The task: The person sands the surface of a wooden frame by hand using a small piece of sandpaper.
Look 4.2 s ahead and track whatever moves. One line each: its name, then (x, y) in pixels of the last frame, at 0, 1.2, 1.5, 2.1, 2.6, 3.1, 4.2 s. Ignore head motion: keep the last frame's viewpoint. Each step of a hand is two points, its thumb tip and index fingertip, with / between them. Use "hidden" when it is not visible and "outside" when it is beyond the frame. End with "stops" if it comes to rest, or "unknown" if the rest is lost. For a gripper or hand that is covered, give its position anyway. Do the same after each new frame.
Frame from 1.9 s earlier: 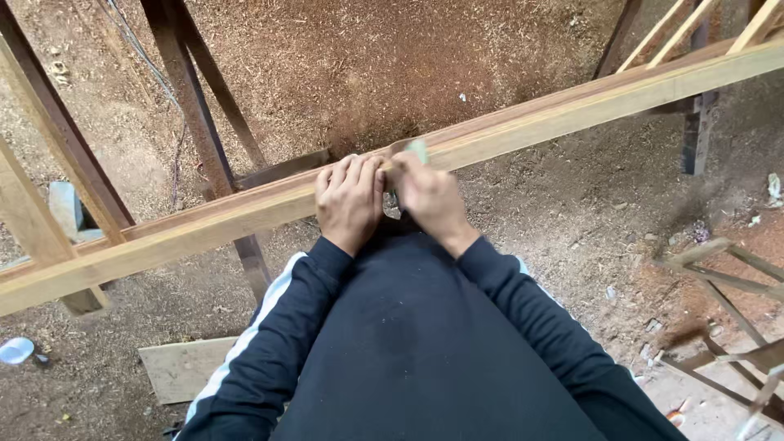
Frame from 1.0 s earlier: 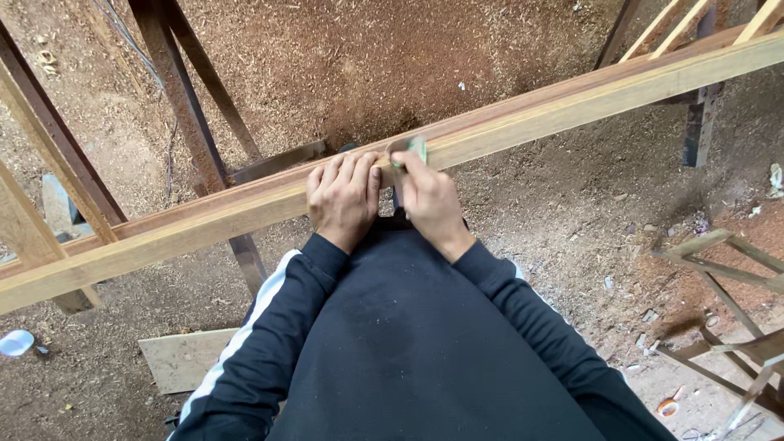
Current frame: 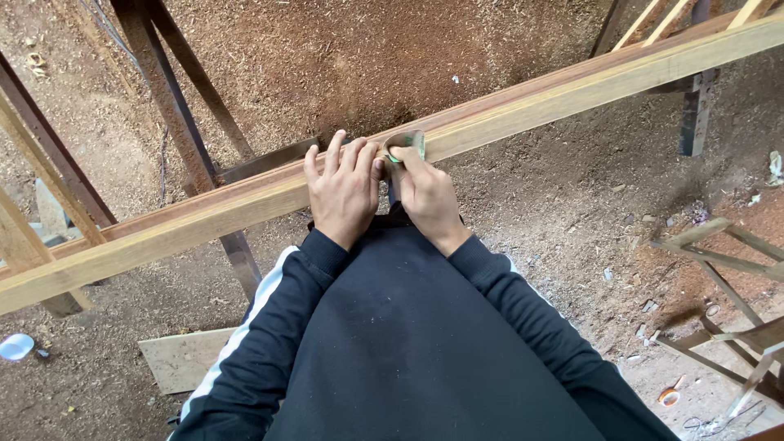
small folded green-backed sandpaper: (405, 145) (446, 124) (463, 118) (451, 129) (455, 138) (473, 132) (470, 120)
left hand: (378, 161)/(372, 143) (383, 157)/(376, 144) (384, 156)/(376, 144) (387, 156)/(379, 144) (390, 155)/(382, 143) (395, 156)/(386, 139) (414, 146)/(399, 112)
right hand: (399, 155)/(395, 152) (434, 139)/(430, 133) (455, 128)/(450, 124) (448, 149)/(436, 137) (449, 156)/(442, 143) (472, 151)/(465, 134) (460, 140)/(458, 125)

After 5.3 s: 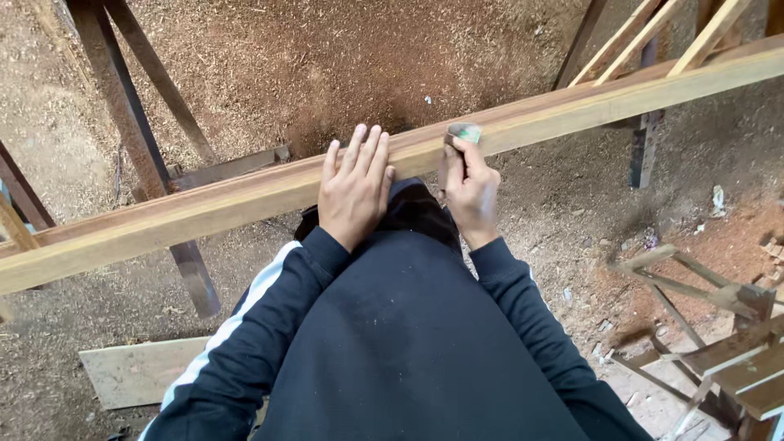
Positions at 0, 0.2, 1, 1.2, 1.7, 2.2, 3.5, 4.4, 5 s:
small folded green-backed sandpaper: (461, 136) (422, 147) (444, 145) (485, 132) (458, 133) (503, 122) (562, 122) (526, 128) (568, 112)
left hand: (392, 166)/(383, 130) (390, 169)/(386, 135) (407, 161)/(398, 135) (410, 161)/(400, 140) (428, 147)/(417, 134) (463, 140)/(450, 128) (477, 148)/(470, 128) (495, 132)/(484, 106) (499, 142)/(498, 112)
right hand: (449, 153)/(445, 144) (413, 161)/(409, 154) (438, 165)/(432, 152) (475, 148)/(466, 140) (450, 152)/(446, 139) (495, 138)/(488, 129) (550, 133)/(542, 122) (518, 148)/(517, 132) (556, 123)/(553, 116)

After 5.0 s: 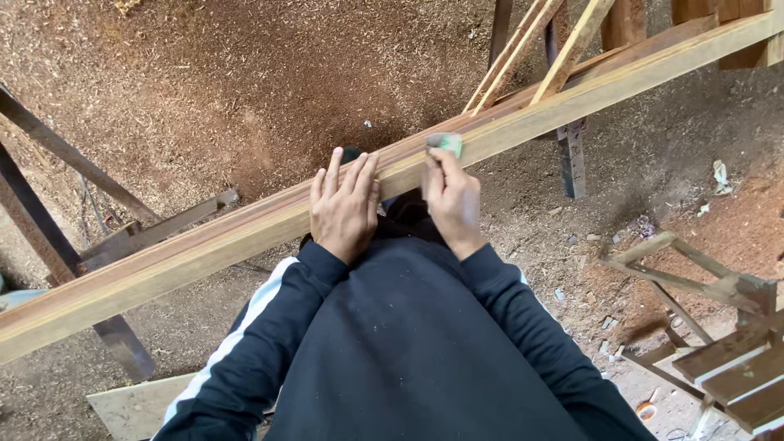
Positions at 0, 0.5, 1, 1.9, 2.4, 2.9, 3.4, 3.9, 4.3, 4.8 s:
small folded green-backed sandpaper: (442, 146) (491, 123) (425, 143) (454, 132) (448, 132) (478, 115) (495, 108) (469, 126) (465, 123) (477, 118)
left hand: (378, 184)/(373, 154) (384, 177)/(374, 148) (389, 166)/(378, 142) (419, 155)/(412, 133) (415, 151)/(403, 135) (413, 145)/(404, 136) (431, 139)/(422, 135) (429, 139)/(421, 138) (426, 139)/(417, 130) (408, 156)/(399, 144)
right hand: (431, 159)/(429, 151) (474, 133)/(467, 130) (422, 166)/(411, 156) (442, 153)/(435, 143) (447, 147)/(440, 136) (480, 134)/(473, 123) (485, 127)/(478, 120) (468, 141)/(463, 136) (462, 137)/(455, 128) (466, 137)/(460, 130)

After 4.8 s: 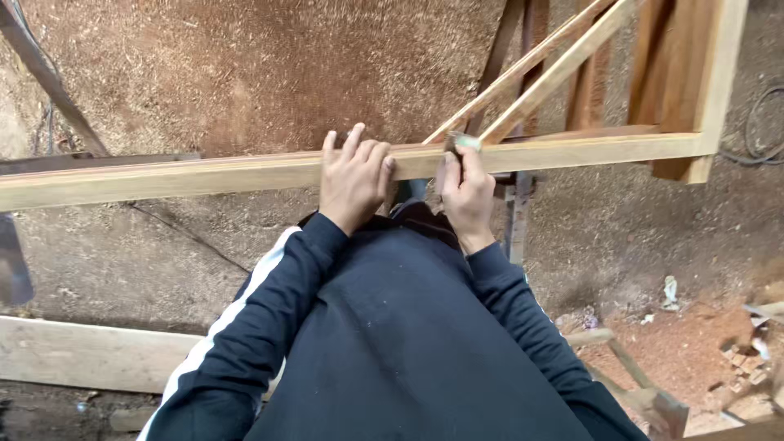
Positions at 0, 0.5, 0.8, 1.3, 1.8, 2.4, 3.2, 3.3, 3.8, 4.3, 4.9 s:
small folded green-backed sandpaper: (461, 145) (433, 154) (427, 152) (426, 149) (401, 154) (398, 150) (355, 155) (355, 150) (309, 161) (341, 155) (310, 146)
left hand: (390, 158)/(385, 146) (390, 166)/(386, 156) (386, 165)/(383, 153) (360, 156)/(355, 147) (346, 161)/(342, 152) (377, 165)/(374, 145) (311, 168)/(307, 158) (307, 165)/(303, 156) (288, 177)/(287, 161) (259, 174)/(257, 162) (269, 168)/(266, 158)
right hand: (447, 158)/(444, 151) (422, 166)/(423, 157) (420, 166)/(419, 157) (417, 160)/(416, 152) (394, 168)/(390, 157) (392, 162)/(386, 153) (351, 168)/(344, 161) (347, 167)/(338, 157) (315, 178)/(305, 169) (341, 169)/(327, 159) (323, 166)/(306, 151)

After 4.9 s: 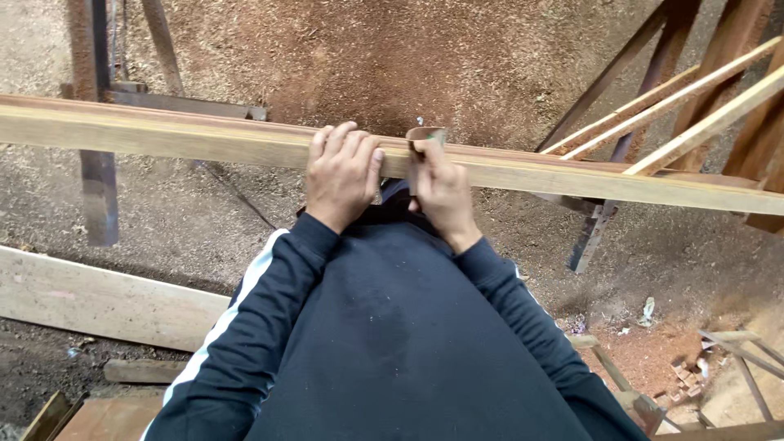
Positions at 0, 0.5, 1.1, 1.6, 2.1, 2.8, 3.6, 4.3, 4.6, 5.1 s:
small folded green-backed sandpaper: (425, 138) (412, 138) (418, 134) (392, 131) (334, 133) (311, 120) (316, 120) (310, 120) (299, 116) (315, 117)
left hand: (381, 151)/(375, 140) (374, 145)/(366, 140) (331, 135)/(325, 128) (312, 133)/(306, 126) (277, 131)/(273, 125) (287, 126)/(283, 122) (283, 139)/(277, 122) (270, 132)/(267, 122) (275, 126)/(272, 124) (262, 120)/(258, 119)
right hand: (433, 161)/(420, 142) (413, 157)/(403, 145) (410, 147)/(399, 136) (384, 144)/(377, 133) (328, 149)/(325, 132) (304, 142)/(296, 124) (309, 134)/(305, 122) (311, 139)/(302, 126) (301, 134)/(293, 120) (307, 117)/(301, 99)

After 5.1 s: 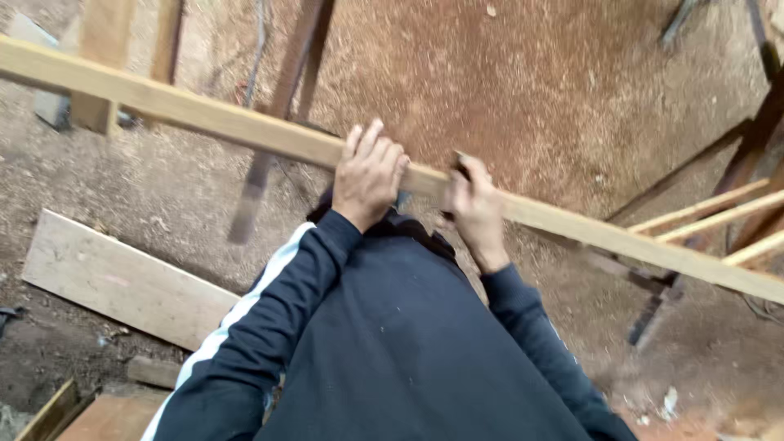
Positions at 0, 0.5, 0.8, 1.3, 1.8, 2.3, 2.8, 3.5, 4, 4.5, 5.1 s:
small folded green-backed sandpaper: (459, 164) (432, 150) (446, 155) (407, 150) (443, 158) (410, 151) (460, 162) (466, 161) (431, 170) (486, 191) (374, 137)
left hand: (407, 157)/(398, 153) (386, 148)/(380, 142) (382, 149)/(378, 142) (378, 142)/(375, 138) (375, 140)/(373, 140) (377, 139)/(374, 138) (375, 141)/(375, 130) (385, 151)/(385, 140) (381, 151)/(378, 142) (379, 157)/(383, 144) (356, 131)/(356, 121)
right hand: (452, 162)/(451, 146) (425, 166)/(419, 152) (433, 157)/(431, 150) (400, 163)/(398, 149) (425, 170)/(424, 157) (407, 168)/(406, 149) (444, 165)/(442, 157) (454, 167)/(458, 152) (426, 181)/(423, 168) (457, 196)/(454, 191) (370, 140)/(371, 129)

